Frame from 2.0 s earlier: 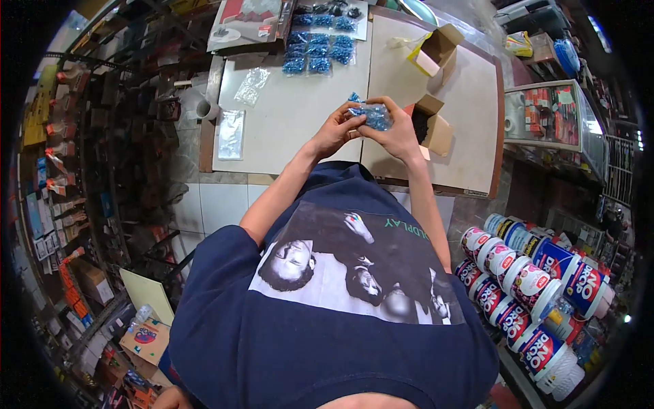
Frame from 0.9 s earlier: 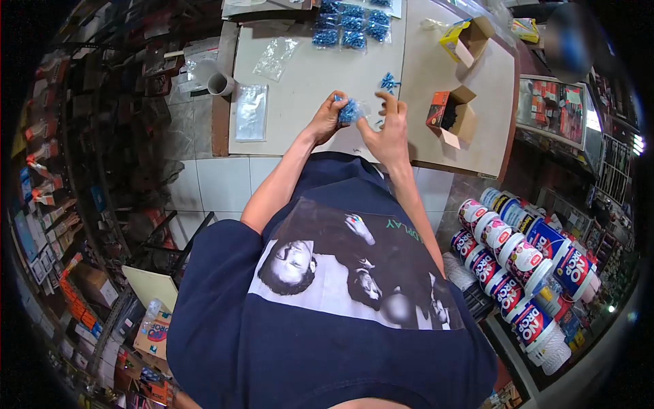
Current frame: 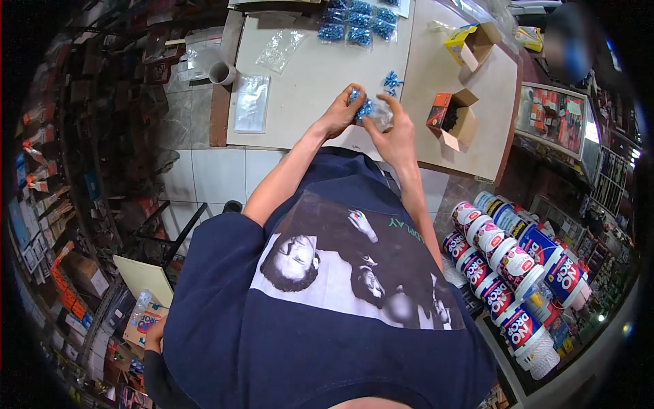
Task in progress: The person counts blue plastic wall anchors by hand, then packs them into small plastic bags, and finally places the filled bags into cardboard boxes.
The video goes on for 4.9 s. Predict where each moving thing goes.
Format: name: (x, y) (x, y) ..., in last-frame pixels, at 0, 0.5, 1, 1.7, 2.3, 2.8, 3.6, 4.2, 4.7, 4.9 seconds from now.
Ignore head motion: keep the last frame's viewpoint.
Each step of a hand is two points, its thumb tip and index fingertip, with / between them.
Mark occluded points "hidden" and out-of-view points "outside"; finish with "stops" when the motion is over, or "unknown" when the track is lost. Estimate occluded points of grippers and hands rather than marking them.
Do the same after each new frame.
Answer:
clear bag filled with blue wall anchors: (364, 108) (361, 109) (393, 98) (476, 112) (477, 121) (468, 113) (456, 111) (443, 120) (447, 132) (443, 125)
left hand: (366, 93)/(364, 96) (360, 91)/(359, 93) (384, 82)/(385, 81) (470, 130)/(473, 95) (475, 136)/(476, 106) (469, 134)/(468, 104) (459, 134)/(460, 104) (444, 142)/(445, 117) (439, 143)/(443, 121) (437, 138)/(445, 121)
right hand: (373, 117)/(379, 103) (393, 130)/(401, 121) (433, 119)/(439, 103) (556, 96)/(552, 70) (519, 106)/(514, 91) (565, 113)/(560, 101) (524, 110)/(511, 88) (535, 136)/(535, 111) (504, 144)/(499, 124) (488, 141)/(484, 132)

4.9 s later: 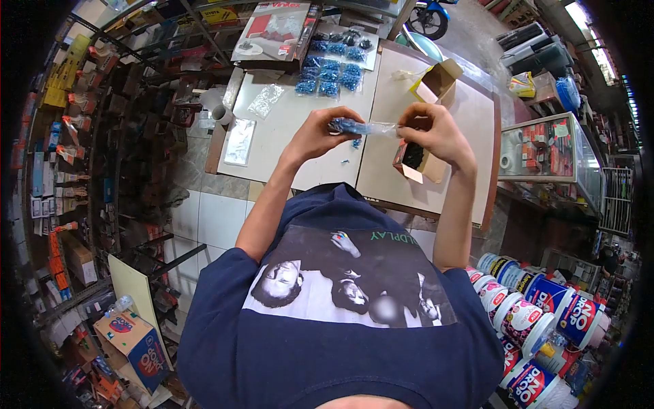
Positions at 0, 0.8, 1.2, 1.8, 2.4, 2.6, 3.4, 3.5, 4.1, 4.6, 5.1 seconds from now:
clear bag filled with blue wall anchors: (355, 127) (354, 135) (360, 147) (372, 169) (386, 177) (385, 181) (301, 106) (299, 102) (319, 95) (331, 113) (346, 95)
left hand: (357, 143)/(362, 127) (355, 142)/(361, 129) (363, 161)/(366, 149) (369, 182)/(373, 168) (377, 190)/(378, 177) (373, 193)/(377, 179) (323, 131)/(331, 112) (317, 124)/(326, 108) (318, 109)/(318, 97) (324, 117)/(321, 114) (267, 138)/(259, 136)
right hand: (399, 131)/(398, 126) (393, 145)/(389, 136) (392, 150)/(384, 138) (391, 157)/(393, 151) (405, 164)/(408, 158) (401, 167)/(407, 159) (305, 137)/(298, 98) (304, 132)/(301, 88) (321, 113)/(331, 96) (334, 119)/(343, 114) (346, 104)/(364, 104)

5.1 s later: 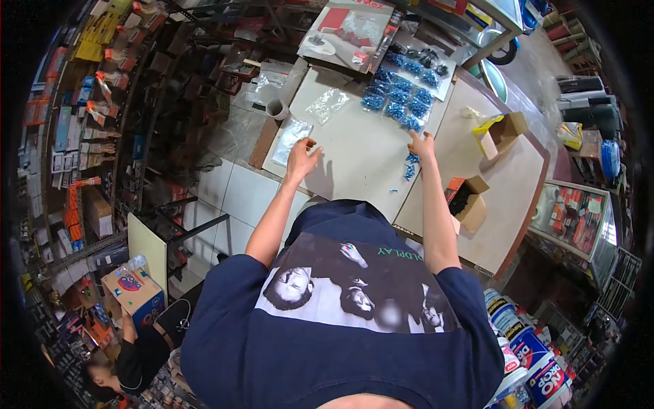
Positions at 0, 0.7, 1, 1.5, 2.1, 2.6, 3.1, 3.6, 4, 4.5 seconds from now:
crinkled clear plastic bag: (327, 104) (343, 121) (378, 150) (388, 159) (385, 162) (383, 164) (382, 170) (393, 157) (391, 161) (390, 169)
left hand: (323, 150)/(315, 144) (344, 132)/(343, 123) (384, 154)/(380, 144) (386, 164)/(385, 161) (378, 156)/(375, 146) (378, 158)/(378, 151) (380, 157)/(379, 148) (384, 151)/(388, 152) (381, 156)/(388, 156) (383, 160)/(386, 159)
right hand: (409, 131)/(426, 133) (399, 174)/(403, 169) (379, 162)/(383, 155) (387, 164)/(393, 156) (397, 162)/(400, 155) (387, 164)/(390, 156) (392, 166)/(392, 156) (405, 161)/(405, 157) (397, 166)/(401, 153) (403, 175)/(407, 159)

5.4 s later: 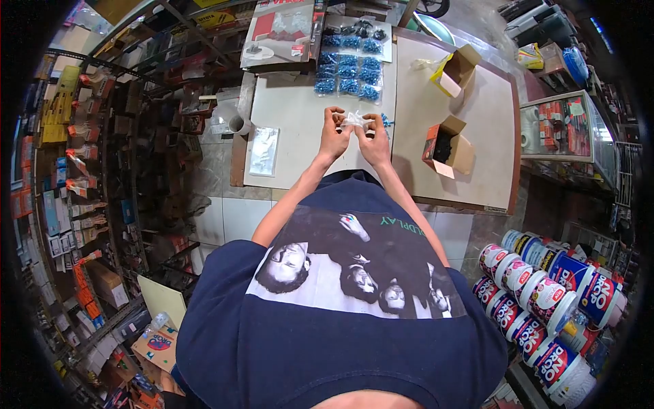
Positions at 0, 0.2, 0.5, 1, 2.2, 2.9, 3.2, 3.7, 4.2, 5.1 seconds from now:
crinkled clear plastic bag: (355, 121) (356, 119) (354, 114) (355, 117) (352, 123) (356, 119) (366, 114) (362, 120) (361, 122) (353, 128)
left hand: (353, 127)/(342, 112) (353, 122)/(338, 102) (345, 121)/(339, 106) (352, 120)/(353, 112) (345, 125)/(347, 114) (350, 123)/(350, 113) (359, 122)/(354, 108) (352, 117)/(350, 109) (349, 113)/(347, 105) (344, 116)/(344, 114)
right hand: (356, 131)/(363, 122) (362, 122)/(370, 115) (364, 124)/(370, 121) (364, 123)/(366, 118) (361, 127)/(361, 119) (364, 124)/(362, 113) (373, 124)/(374, 104) (367, 123)/(372, 109) (371, 126)/(370, 114) (367, 131)/(367, 121)

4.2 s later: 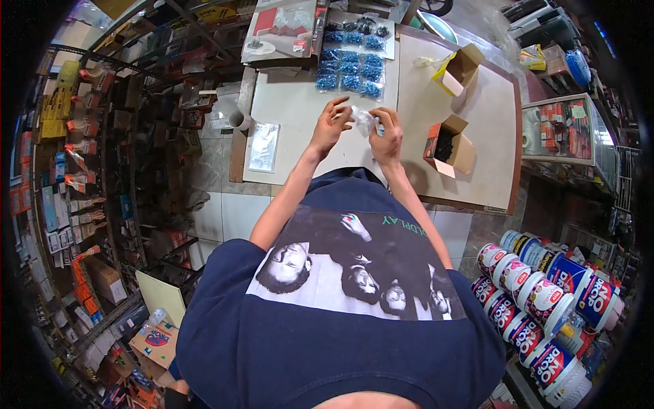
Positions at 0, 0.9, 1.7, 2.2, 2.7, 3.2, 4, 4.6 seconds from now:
crinkled clear plastic bag: (363, 120) (354, 125) (361, 129) (356, 125) (363, 115) (360, 114) (365, 162) (399, 202)
left hand: (350, 110)/(349, 102) (346, 112)/(345, 110) (359, 130)/(354, 126) (355, 129)/(338, 102) (355, 123)/(353, 113) (350, 123)/(349, 118) (355, 154)/(356, 147) (378, 163)/(377, 154)
right hand: (372, 123)/(372, 112) (369, 129)/(368, 118) (367, 129)/(366, 122) (365, 130)/(364, 123) (369, 124)/(374, 122) (368, 128)/(373, 127) (356, 171)/(364, 144) (396, 197)/(398, 192)

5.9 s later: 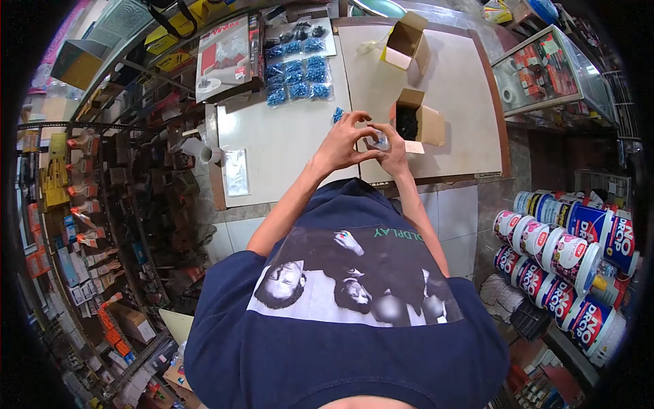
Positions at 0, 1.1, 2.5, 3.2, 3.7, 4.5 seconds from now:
blue wall anchor: hidden hidden hidden (323, 136) (345, 129) hidden
left hand: (379, 156)/(372, 138) (370, 140)/(370, 127) (364, 141)/(366, 131) (324, 145)/(324, 135) (344, 135)/(341, 127) (327, 137)/(322, 122)
right hand: (368, 146)/(371, 126) (367, 138)/(370, 120) (362, 148)/(365, 134) (376, 144)/(381, 132) (363, 149)/(368, 137) (371, 150)/(377, 140)

